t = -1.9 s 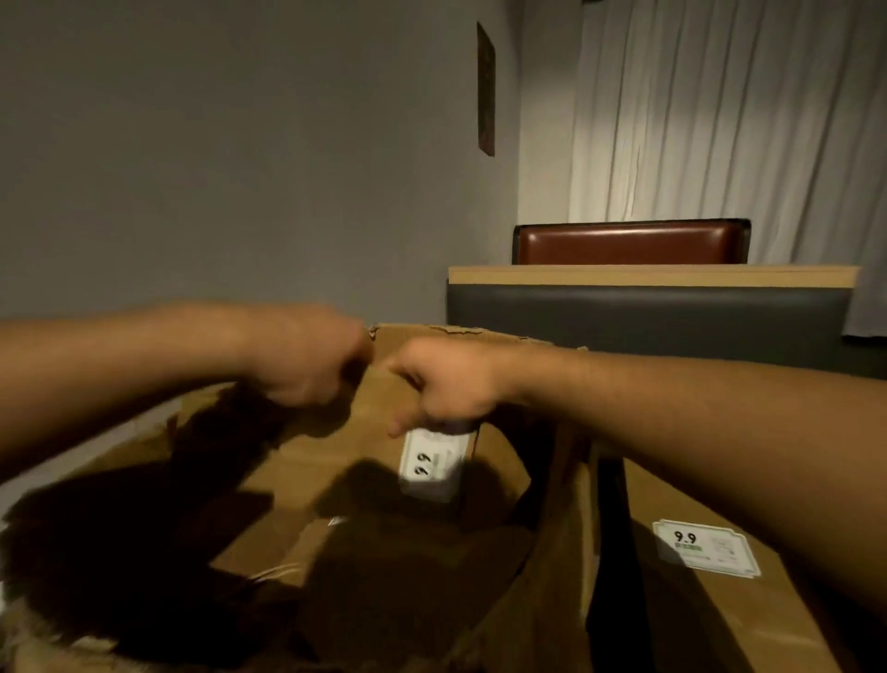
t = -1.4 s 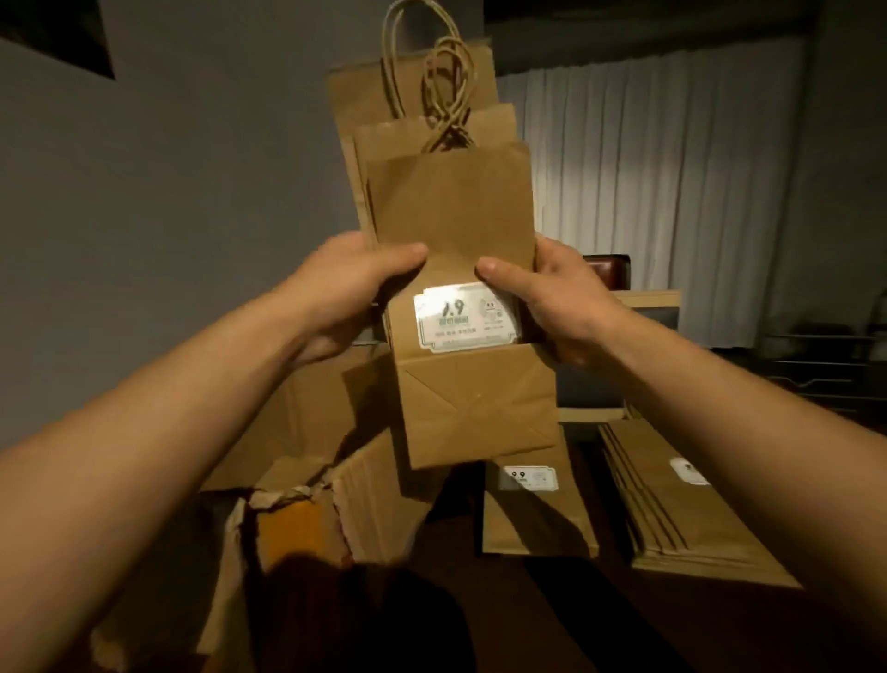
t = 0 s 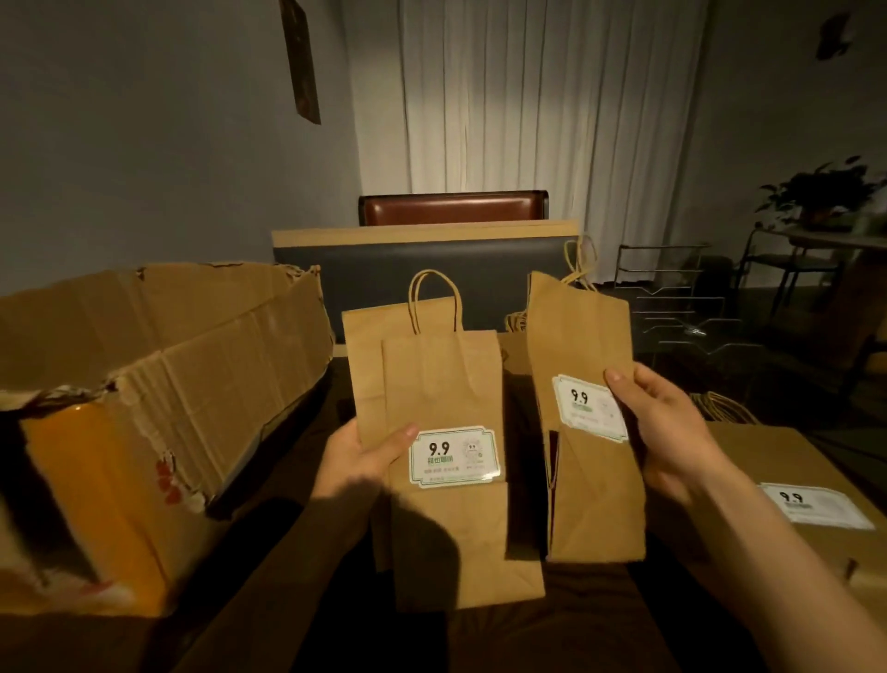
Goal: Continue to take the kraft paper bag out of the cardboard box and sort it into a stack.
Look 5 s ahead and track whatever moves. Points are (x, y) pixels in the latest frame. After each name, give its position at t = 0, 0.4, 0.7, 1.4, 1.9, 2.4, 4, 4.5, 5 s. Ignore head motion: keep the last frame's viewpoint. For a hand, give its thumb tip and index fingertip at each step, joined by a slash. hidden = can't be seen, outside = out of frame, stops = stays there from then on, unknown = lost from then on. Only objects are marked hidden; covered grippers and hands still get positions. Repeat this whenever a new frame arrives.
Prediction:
bunch of kraft paper bags: (485, 451) (517, 431) (515, 449) (489, 474) (730, 459) (824, 531) hidden hidden hidden
left hand: (414, 431)/(411, 415) (388, 406)/(400, 395) (448, 444)/(439, 413) (480, 512)/(463, 464) (735, 515)/(693, 420) (833, 521)/(753, 472) unknown
right hand: (606, 372)/(590, 367) (622, 384)/(602, 380) (576, 391)/(541, 404) (526, 478)/(527, 463) (758, 440)/(742, 404) (846, 511)/(846, 519) unknown

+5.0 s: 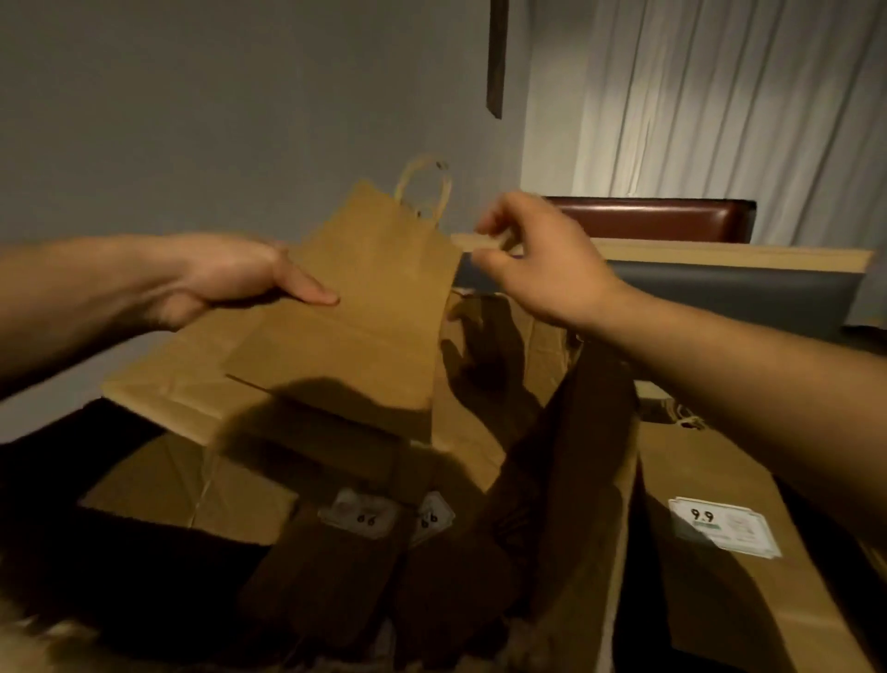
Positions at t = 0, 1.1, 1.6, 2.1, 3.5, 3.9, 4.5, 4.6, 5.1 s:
bunch of kraft paper bags: (340, 347) outside outside outside outside outside outside outside hidden
left hand: (346, 309)/(364, 310) outside outside outside outside outside outside outside outside
right hand: (465, 250)/(472, 230) outside unknown

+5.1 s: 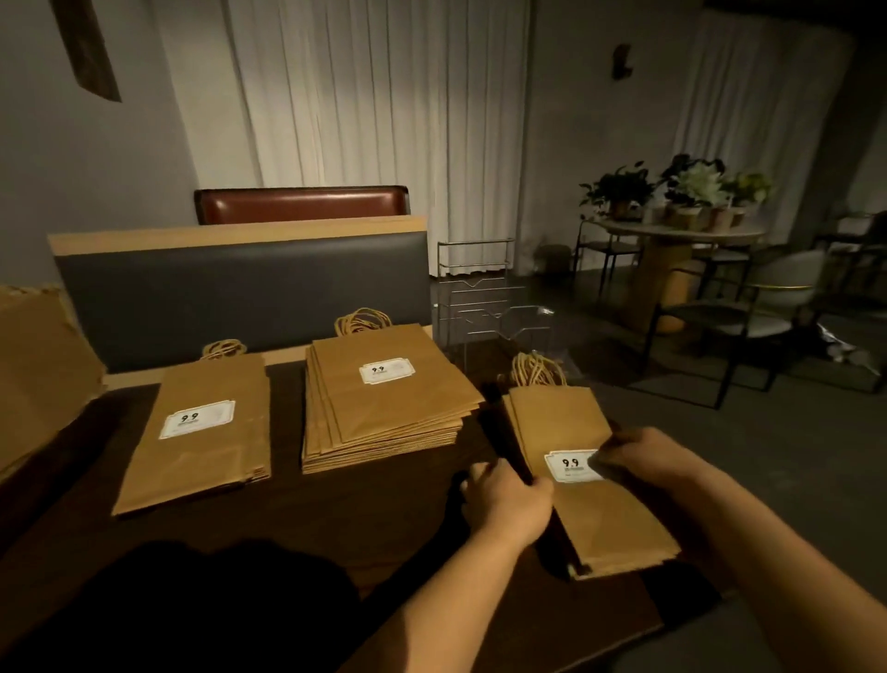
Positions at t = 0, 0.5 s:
left hand: (541, 472)/(525, 470) (577, 467)/(528, 415)
right hand: (595, 466)/(600, 465) (604, 435)/(619, 429)

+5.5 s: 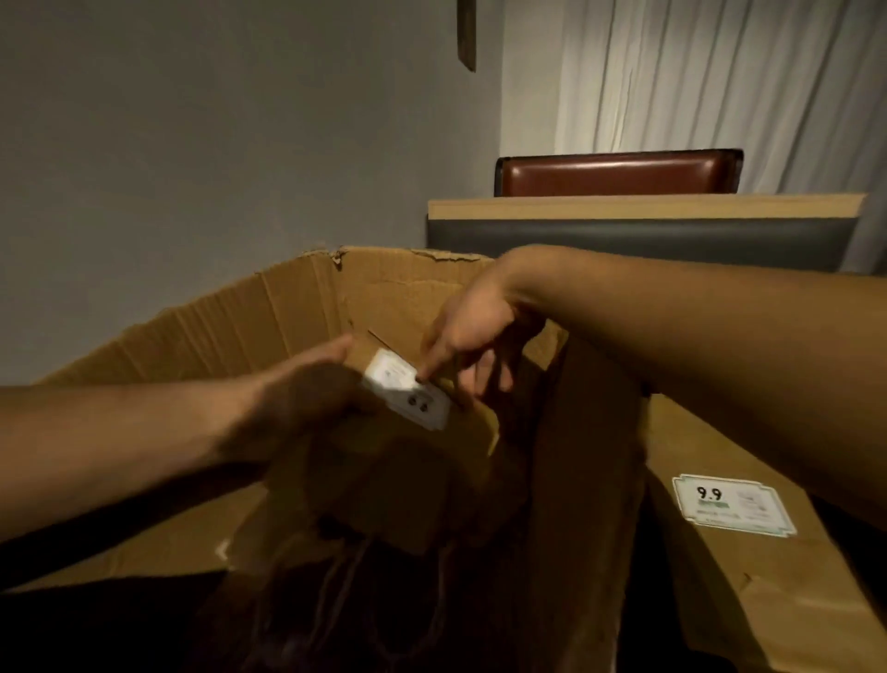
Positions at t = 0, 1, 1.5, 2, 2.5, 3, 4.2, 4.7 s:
bunch of kraft paper bags: (388, 451) outside outside outside outside outside outside outside
left hand: (378, 402)/(393, 368) outside outside outside/(865, 672) outside outside outside outside
right hand: (417, 385)/(448, 398) outside outside outside outside outside unknown

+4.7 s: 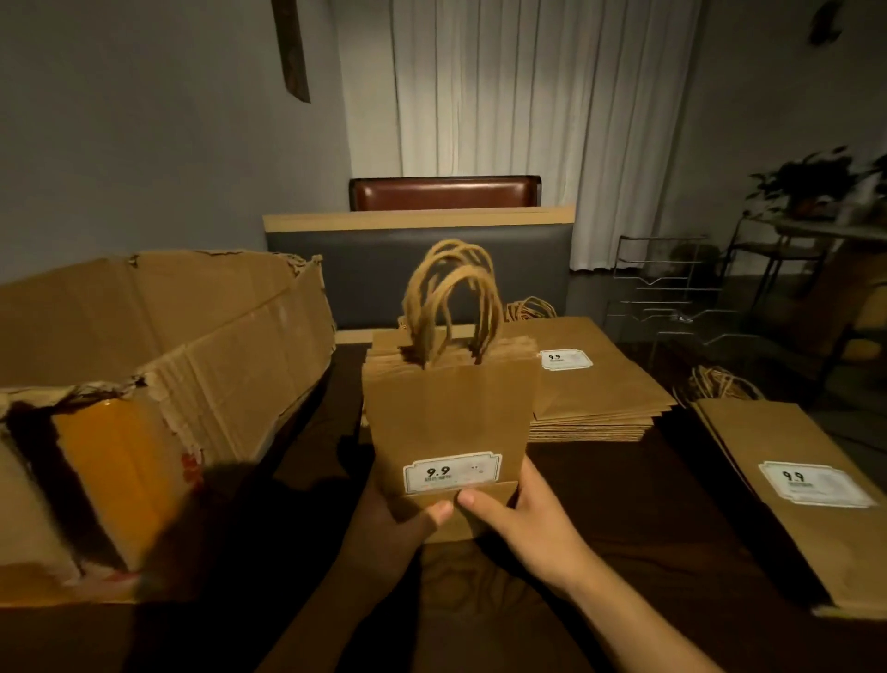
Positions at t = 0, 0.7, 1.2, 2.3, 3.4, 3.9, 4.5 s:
bunch of kraft paper bags: (450, 444) (660, 445) (416, 361) (419, 395) (455, 391) stops
left hand: (449, 504)/(418, 448) (676, 463)/(625, 394) (401, 351)/(387, 312) (412, 377)/(382, 367) unknown
right hand: (465, 494)/(474, 443) (720, 421)/(713, 385) (448, 327)/(450, 291) (432, 370)/(439, 366) unknown

